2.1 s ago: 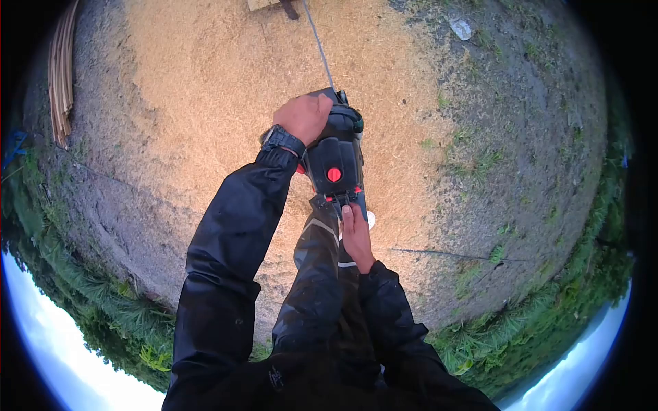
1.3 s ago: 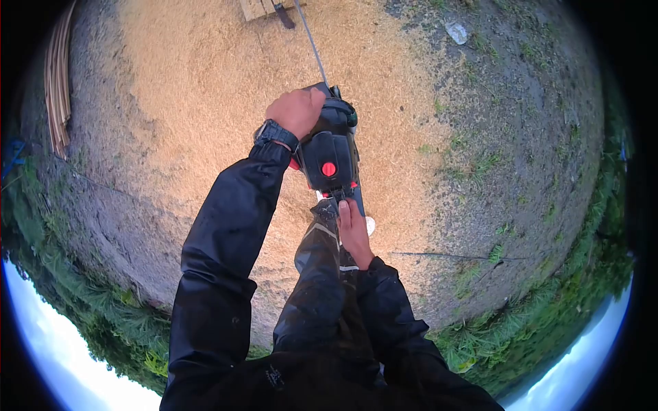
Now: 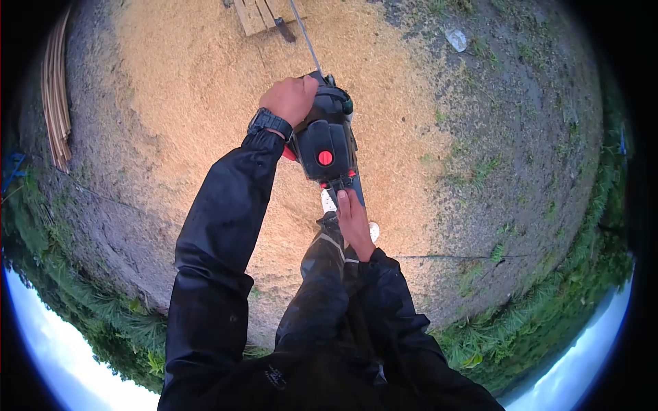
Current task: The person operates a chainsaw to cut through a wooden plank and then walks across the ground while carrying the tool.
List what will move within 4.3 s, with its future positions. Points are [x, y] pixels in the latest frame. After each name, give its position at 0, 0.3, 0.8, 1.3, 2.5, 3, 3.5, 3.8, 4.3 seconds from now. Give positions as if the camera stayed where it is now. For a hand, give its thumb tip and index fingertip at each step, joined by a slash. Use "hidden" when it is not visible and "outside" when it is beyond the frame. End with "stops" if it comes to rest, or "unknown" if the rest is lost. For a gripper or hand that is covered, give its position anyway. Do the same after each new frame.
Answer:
black and red chainsaw: [325, 135] [324, 130] [319, 117] [316, 100] [301, 56] [296, 41] [291, 24] [285, 15] [280, 3]
left hand: [310, 77]/[303, 89] [309, 73]/[304, 86] [302, 59]/[297, 73] [300, 40]/[293, 55] [287, 1]/[276, 20] outside/[275, 4] outside outside outside
right hand: [343, 191]/[340, 192] [342, 187]/[339, 188] [338, 175]/[335, 177] [334, 158]/[332, 162] [321, 113]/[318, 121] [316, 94]/[314, 105] [309, 76]/[309, 86] [303, 64]/[302, 76] [297, 51]/[296, 64]

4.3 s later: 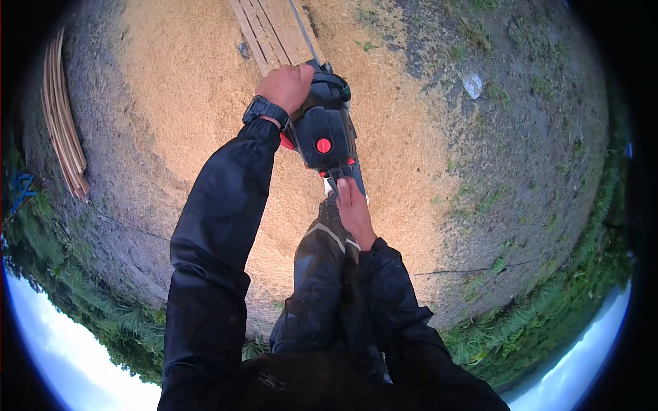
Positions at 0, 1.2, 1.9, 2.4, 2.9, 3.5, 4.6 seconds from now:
black and red chainsaw: [324, 122] [310, 78] [304, 59] [296, 40] [289, 25] [282, 9] outside
left hand: [304, 72]/[298, 75] [294, 19]/[284, 37] [284, 7]/[276, 22] outside/[272, 5] outside outside outside
right hand: [343, 180]/[339, 181] [333, 139]/[330, 142] [326, 116]/[324, 122] [319, 94]/[317, 106] [313, 77]/[310, 88] [304, 57]/[303, 69] [289, 19]/[290, 33]

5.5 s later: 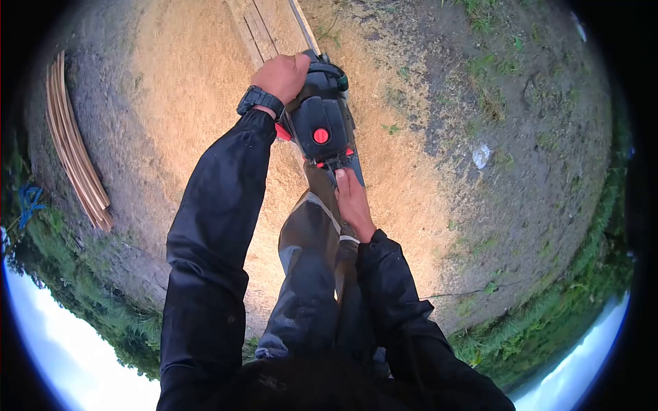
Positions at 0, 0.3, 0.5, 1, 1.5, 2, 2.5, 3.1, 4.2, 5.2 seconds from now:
black and red chainsaw: [321, 112] [319, 108] [315, 98] [309, 84] [306, 72] [299, 56] [293, 37] [281, 14] outside outside
left hand: [300, 61]/[294, 67] [294, 54]/[289, 59] [290, 42]/[285, 51] [290, 25]/[281, 43] [285, 15]/[280, 29] [279, 6]/[274, 14] outside outside outside outside
right hand: [340, 170]/[337, 171] [339, 165]/[337, 167] [337, 157]/[334, 159] [331, 143]/[329, 148] [328, 130]/[326, 137] [323, 114]/[321, 122] [316, 93]/[315, 102] [305, 64]/[304, 77] [280, 11]/[283, 26] outside

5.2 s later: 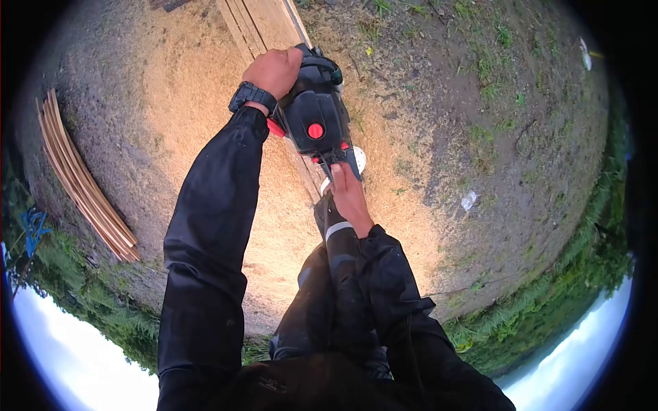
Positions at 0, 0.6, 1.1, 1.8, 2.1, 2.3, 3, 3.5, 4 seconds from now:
black and red chainsaw: [315, 107] [302, 81] [294, 57] [283, 38] [281, 27] [279, 21] outside outside outside
left hand: [293, 52]/[285, 60] [276, 30]/[272, 34] [275, 4]/[267, 17] outside outside outside outside outside outside
right hand: [337, 164]/[333, 166] [326, 138]/[322, 141] [320, 114]/[318, 118] [308, 94]/[307, 102] [307, 82]/[304, 91] [304, 74]/[301, 83] [290, 38]/[289, 51] [290, 30]/[291, 45] [297, 48]/[297, 63]

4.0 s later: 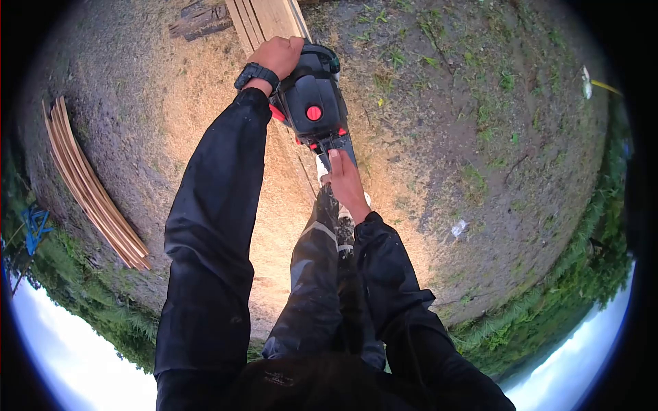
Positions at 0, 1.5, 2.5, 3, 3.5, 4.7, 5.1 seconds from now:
black and red chainsaw: [313, 94] [332, 157] [338, 188] [345, 210] [353, 231] [340, 186] [346, 214]
left hand: [302, 43]/[292, 47] [318, 108]/[309, 112] [328, 151]/[320, 151] [337, 181]/[328, 177] [346, 209]/[338, 204] [328, 154]/[322, 150] [339, 184]/[329, 179]
right hand: [335, 149]/[331, 155] [348, 207]/[343, 206] [352, 231]/[348, 227] [357, 244]/[354, 240] [361, 259]/[359, 255] [352, 223]/[350, 218] [357, 246]/[355, 242]

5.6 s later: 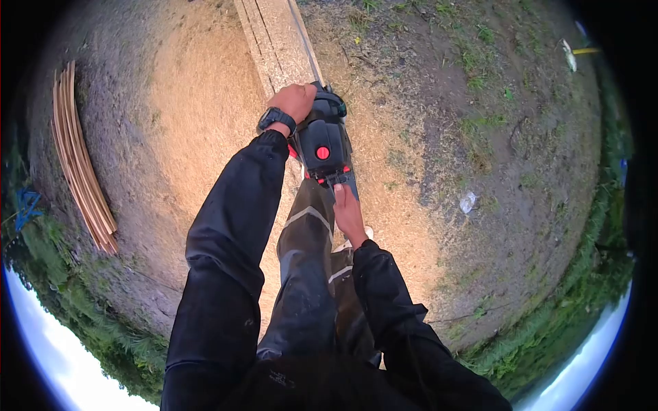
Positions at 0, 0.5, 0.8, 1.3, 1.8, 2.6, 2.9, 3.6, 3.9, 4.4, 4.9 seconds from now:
black and red chainsaw: [322, 134] [338, 187] [346, 213] [334, 181] [337, 189] [358, 256] [361, 268] [362, 271] [367, 293] [370, 315] [365, 294]
left hand: [308, 86]/[302, 93] [328, 140]/[321, 142] [341, 175]/[331, 177] [323, 137]/[317, 136] [323, 145]/[319, 140] [351, 224]/[343, 222] [357, 240]/[349, 236] [359, 244]/[350, 241] [367, 275]/[357, 269] [370, 301]/[362, 296] [359, 270]/[354, 265]
right hand: [338, 183]/[337, 186] [351, 230]/[349, 227] [359, 252]/[356, 248] [351, 227]/[349, 226] [354, 234]/[351, 233] [368, 287]/[366, 281] [371, 299]/[368, 293] [372, 301]/[368, 297] [374, 316]/[370, 312] [375, 334]/[373, 329] [374, 321]/[371, 315]

